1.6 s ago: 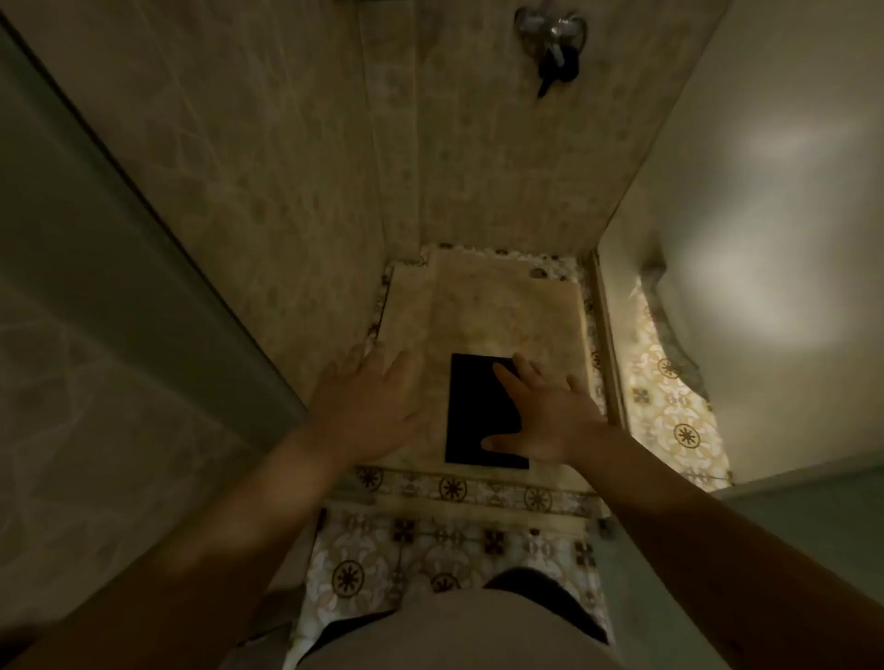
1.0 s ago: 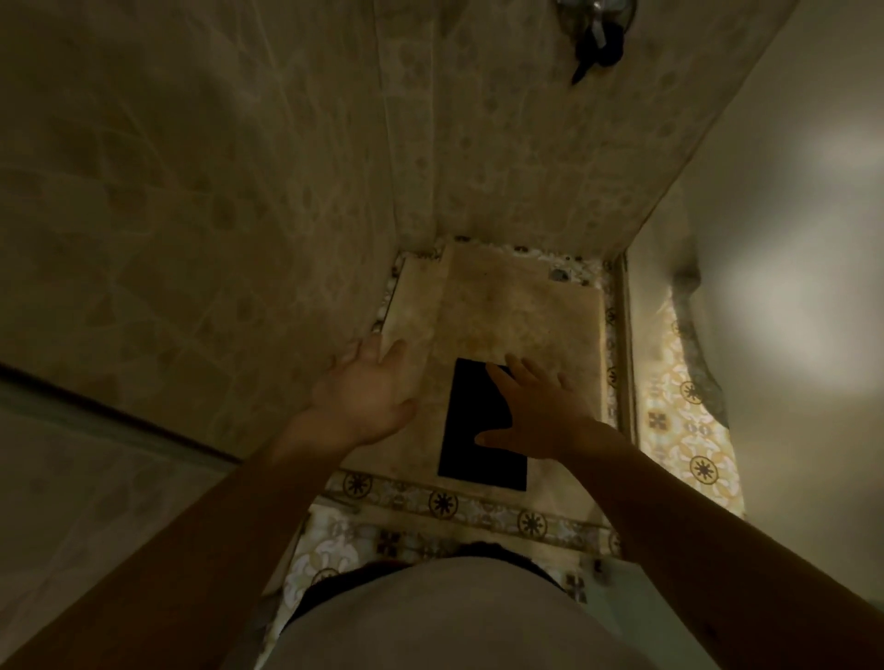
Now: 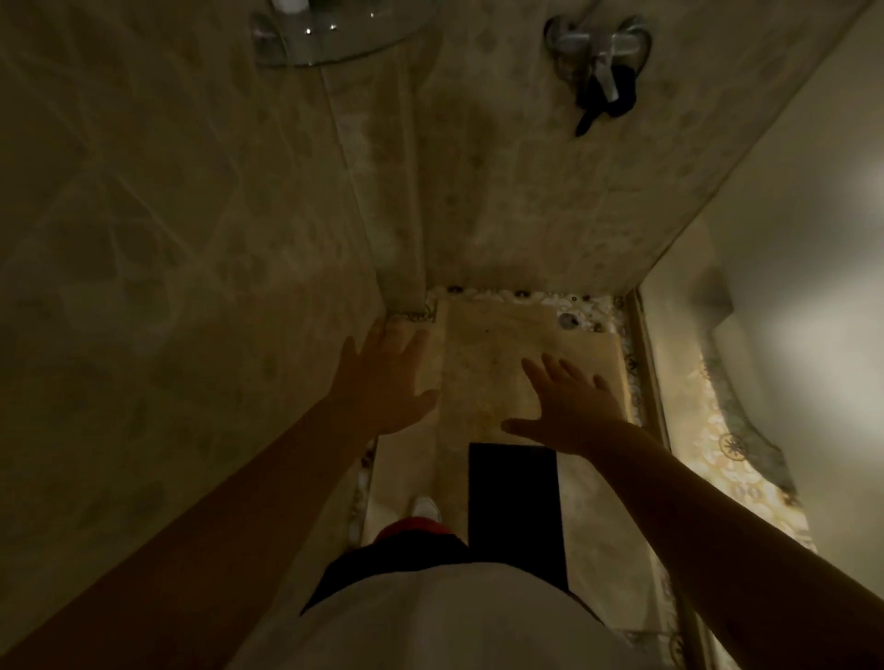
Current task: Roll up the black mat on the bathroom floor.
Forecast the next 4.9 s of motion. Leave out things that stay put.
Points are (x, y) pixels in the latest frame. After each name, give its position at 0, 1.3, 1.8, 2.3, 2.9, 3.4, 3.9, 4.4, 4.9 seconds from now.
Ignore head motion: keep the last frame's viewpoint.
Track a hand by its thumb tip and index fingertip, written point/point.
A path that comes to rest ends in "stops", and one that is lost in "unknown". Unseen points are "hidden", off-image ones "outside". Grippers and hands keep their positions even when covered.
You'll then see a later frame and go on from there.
left hand: (440, 386)/(421, 323) (618, 191)/(650, 165) (691, 245)/(753, 259) (653, 328)/(699, 377) (656, 369)/(676, 429) (609, 413)/(621, 461) (548, 467)/(556, 501) (536, 443)/(534, 464) (545, 453)/(538, 462)
right hand: (503, 423)/(526, 353) (592, 233)/(637, 228) (643, 270)/(686, 312) (589, 332)/(595, 395) (581, 358)/(558, 410) (556, 392)/(538, 439) (507, 437)/(502, 464) (495, 441)/(495, 463) (491, 453)/(490, 461)

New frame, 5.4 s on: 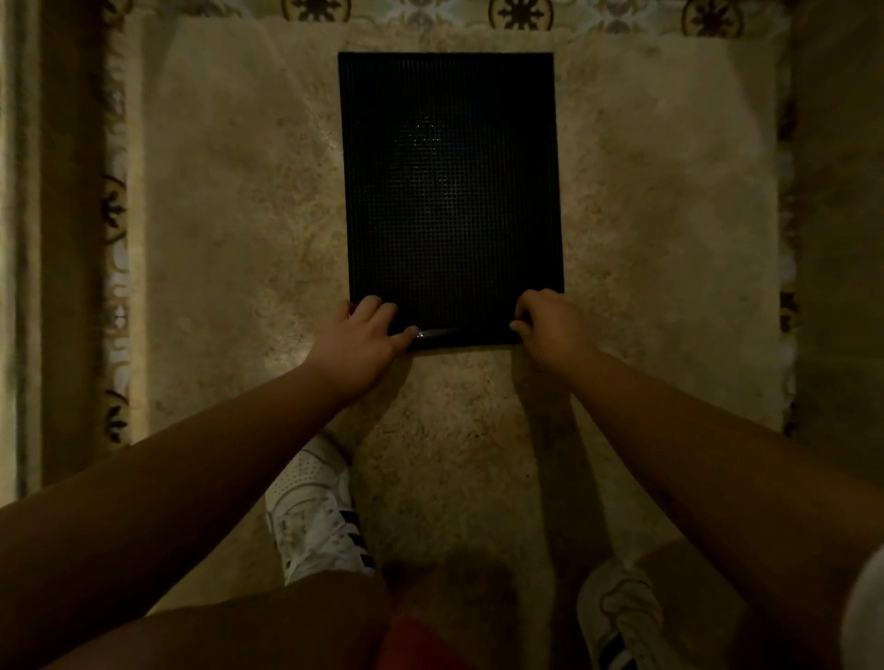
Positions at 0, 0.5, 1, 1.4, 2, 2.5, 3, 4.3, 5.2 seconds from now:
left hand: (381, 356)/(407, 324) (391, 347)/(412, 311) (391, 331)/(404, 308) (391, 337)/(414, 313) (388, 330)/(415, 297) (396, 332)/(413, 311) (399, 330)/(409, 304) (398, 319)/(406, 279) (404, 323)/(396, 302)
right hand: (513, 323)/(519, 321) (508, 356)/(518, 328) (521, 324)/(516, 308) (519, 326)/(512, 310) (517, 315)/(509, 301) (520, 339)/(514, 315) (512, 324)/(510, 309) (515, 331)/(525, 290) (509, 319)/(511, 304)

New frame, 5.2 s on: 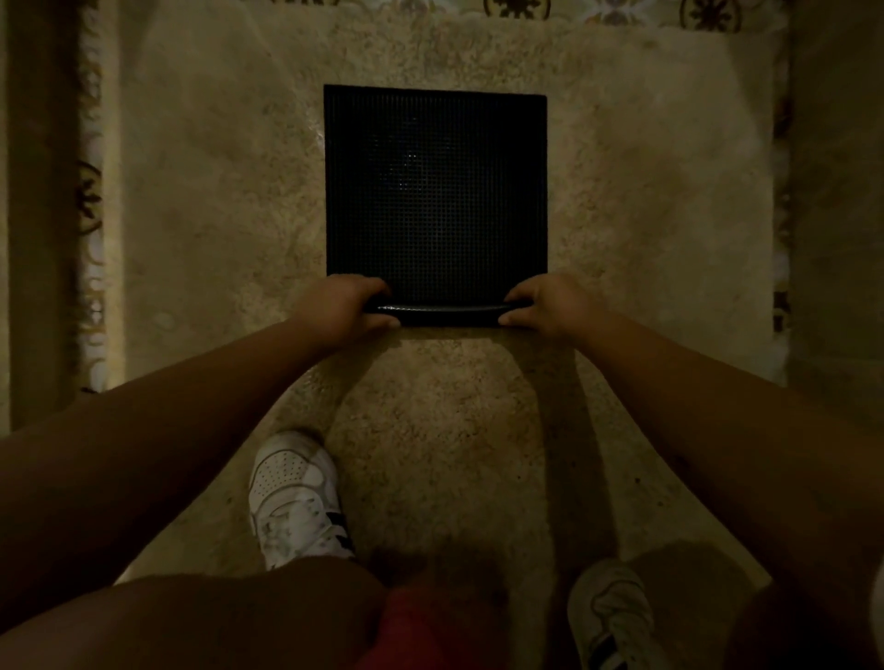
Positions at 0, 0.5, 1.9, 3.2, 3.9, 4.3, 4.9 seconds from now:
black rubber mat: (437, 209) (436, 210) (437, 198) (435, 187) (429, 226) (427, 220) (426, 233)
left hand: (393, 321)/(385, 299) (393, 307)/(385, 296) (402, 306)/(406, 266) (415, 307)/(415, 236) (418, 348)/(418, 276) (418, 325)/(419, 247) (415, 295)/(401, 251)
right hand: (501, 317)/(504, 302) (497, 311)/(506, 294) (481, 310)/(491, 269) (504, 275)/(500, 240) (490, 300)/(490, 272) (506, 311)/(506, 250) (501, 299)/(498, 261)

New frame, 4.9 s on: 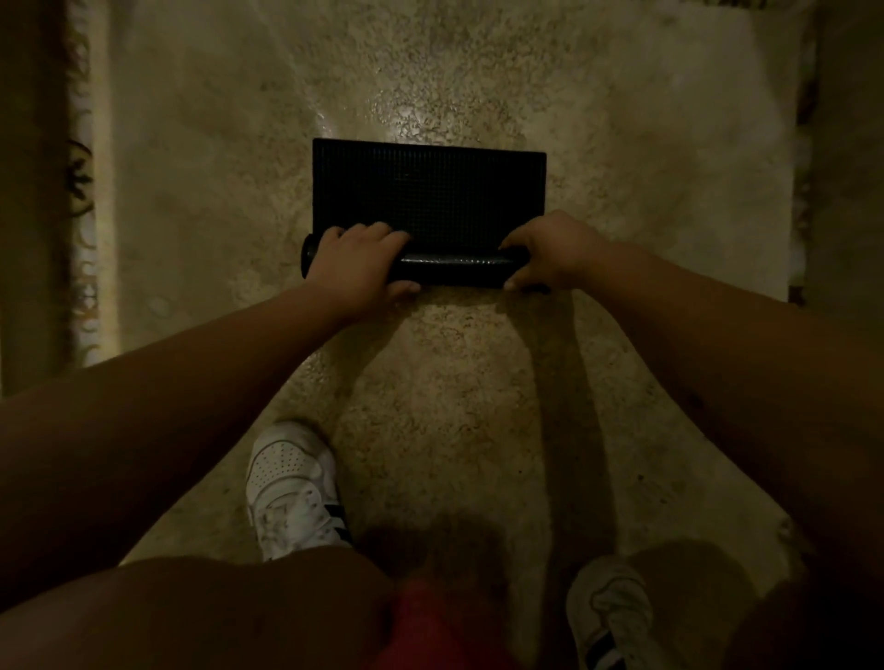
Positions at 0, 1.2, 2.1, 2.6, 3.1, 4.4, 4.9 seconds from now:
black rubber mat: (430, 220) (426, 238) (426, 227) (425, 224) (424, 231) (425, 252) (424, 238)
left hand: (417, 284)/(404, 237) (418, 260)/(387, 236) (400, 274)/(414, 210) (386, 257)/(406, 208) (399, 268)/(394, 214) (353, 277)/(350, 214) (340, 258)/(346, 178)
right hand: (507, 289)/(504, 249) (467, 307)/(481, 248) (517, 283)/(497, 229) (506, 271)/(496, 230) (513, 269)/(494, 219) (513, 293)/(510, 223) (508, 289)/(521, 215)

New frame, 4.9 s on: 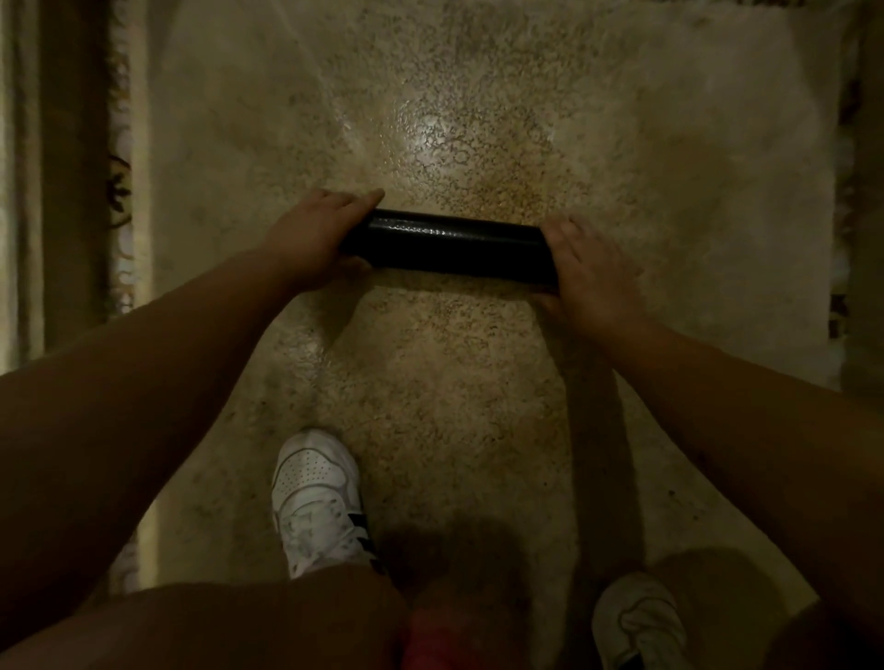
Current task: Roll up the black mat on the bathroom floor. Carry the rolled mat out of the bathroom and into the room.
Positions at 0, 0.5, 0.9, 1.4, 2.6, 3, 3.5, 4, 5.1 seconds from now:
black rubber mat: (449, 247) (451, 235) (435, 260) (416, 234) (458, 197) hidden hidden hidden hidden
left hand: (365, 267)/(373, 189) (367, 270)/(365, 200) (341, 282)/(340, 206) (319, 230)/(299, 195) (314, 188)/(312, 138) unknown
right hand: (533, 298)/(548, 223) (538, 267)/(543, 214) (529, 288)/(521, 225) (519, 232)/(525, 199) (602, 203)/(597, 177) unknown

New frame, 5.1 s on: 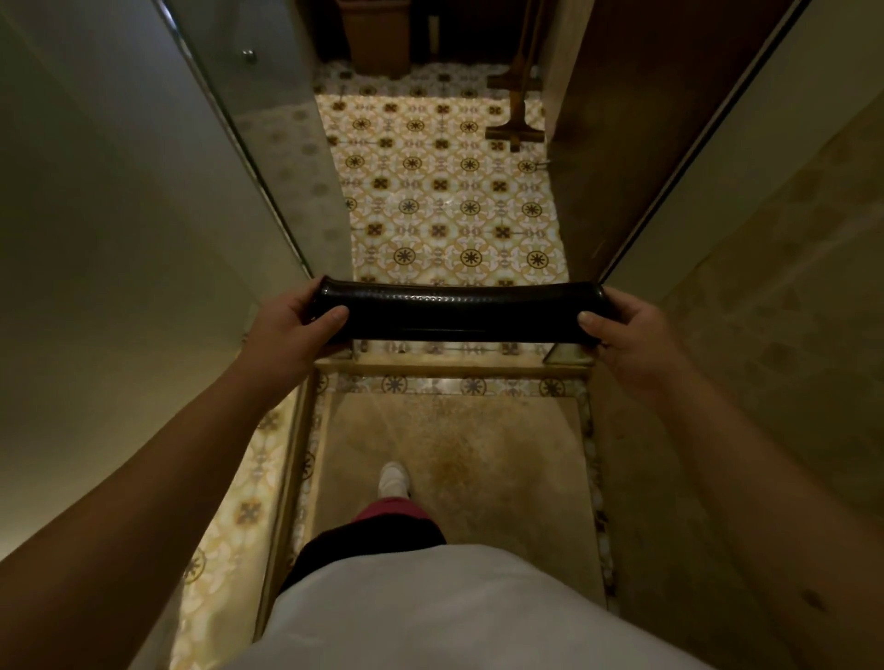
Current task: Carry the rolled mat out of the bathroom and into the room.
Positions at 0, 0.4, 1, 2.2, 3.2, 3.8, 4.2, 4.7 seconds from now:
black rubber mat: (460, 312) (403, 216) (440, 119) (430, 6) outside outside outside outside
left hand: (343, 313)/(347, 282) (298, 206)/(301, 185) (355, 112)/(352, 101) outside outside outside outside outside
right hand: (575, 319)/(574, 290) (501, 227)/(502, 196) (523, 120)/(519, 105) (489, 0)/outside outside outside outside outside

